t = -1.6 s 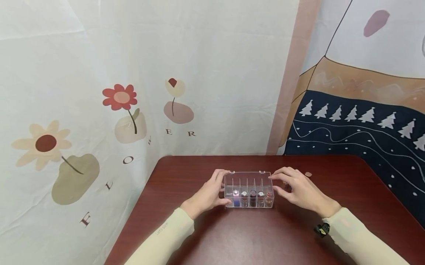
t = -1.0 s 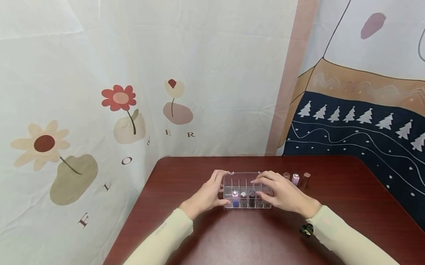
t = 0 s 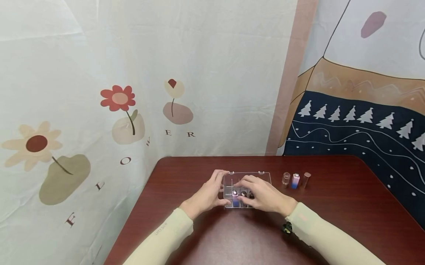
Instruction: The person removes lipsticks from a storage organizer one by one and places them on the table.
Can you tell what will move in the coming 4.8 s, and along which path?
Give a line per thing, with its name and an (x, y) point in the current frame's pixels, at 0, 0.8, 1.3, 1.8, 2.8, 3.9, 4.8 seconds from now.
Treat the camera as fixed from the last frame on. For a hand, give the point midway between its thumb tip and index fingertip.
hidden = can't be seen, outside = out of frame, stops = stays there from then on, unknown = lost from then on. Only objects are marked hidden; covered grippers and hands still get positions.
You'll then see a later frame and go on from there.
pink and blue gradient lipstick: (235, 199) (235, 199) (236, 200) (236, 199) (239, 190) (274, 181) (310, 178)
right hand: (231, 194) (229, 196) (229, 197) (229, 195) (235, 188) (270, 178) (307, 174)

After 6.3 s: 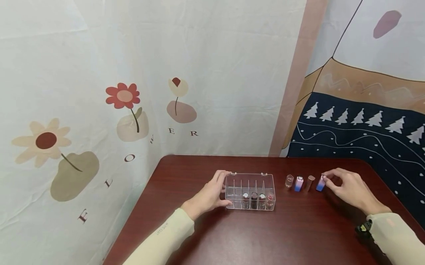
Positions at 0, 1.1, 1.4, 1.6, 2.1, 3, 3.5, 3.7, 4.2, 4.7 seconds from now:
right hand: (318, 179) (316, 179) (316, 178) (316, 177) (309, 175) (295, 178) (282, 183) (274, 186) (257, 193) (243, 195)

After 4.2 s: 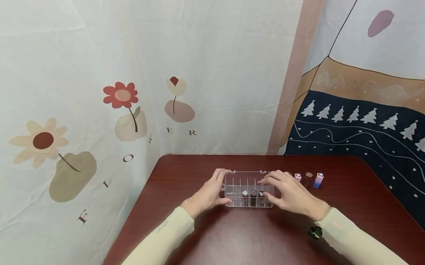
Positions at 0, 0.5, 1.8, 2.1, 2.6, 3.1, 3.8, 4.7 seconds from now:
clear lipstick with silver top: (245, 199) (245, 199) (246, 198) (247, 196) (250, 191) (255, 185) (270, 181) (291, 181)
right hand: (256, 190) (242, 193) (239, 194) (240, 191) (245, 187) (251, 181) (270, 175) (288, 178)

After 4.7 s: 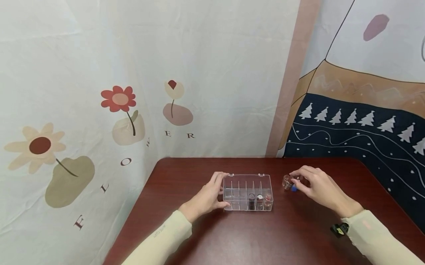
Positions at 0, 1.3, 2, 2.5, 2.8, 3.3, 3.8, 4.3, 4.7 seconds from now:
clear lipstick with silver top: (290, 184) (288, 193) stops
right hand: (286, 180) (284, 189) (285, 187) (279, 185) (267, 186) (249, 193) (246, 197) (245, 198) (247, 194)

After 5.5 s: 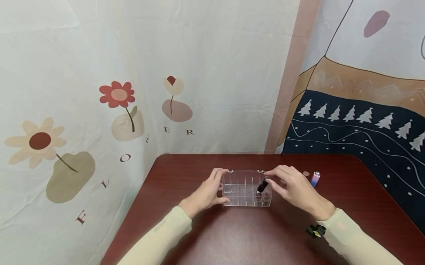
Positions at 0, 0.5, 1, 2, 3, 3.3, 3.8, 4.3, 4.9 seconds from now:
black lipstick: (262, 186) (277, 182) (289, 179) (301, 183) (298, 188) stops
right hand: (261, 180) (275, 177) (289, 174) (298, 179) (291, 183) (281, 183) (257, 192) (252, 195) (253, 190)

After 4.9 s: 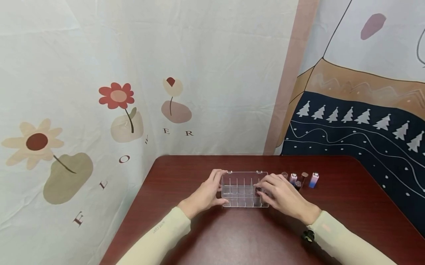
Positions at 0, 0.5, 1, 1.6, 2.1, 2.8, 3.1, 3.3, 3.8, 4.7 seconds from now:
clear lipstick with silver top: (258, 195) (264, 187) (285, 180) (308, 178) (308, 188) stops
right hand: (252, 191) (259, 183) (284, 174) (307, 174) (305, 184) (304, 184) (298, 182) (289, 183) (266, 192) (257, 194)

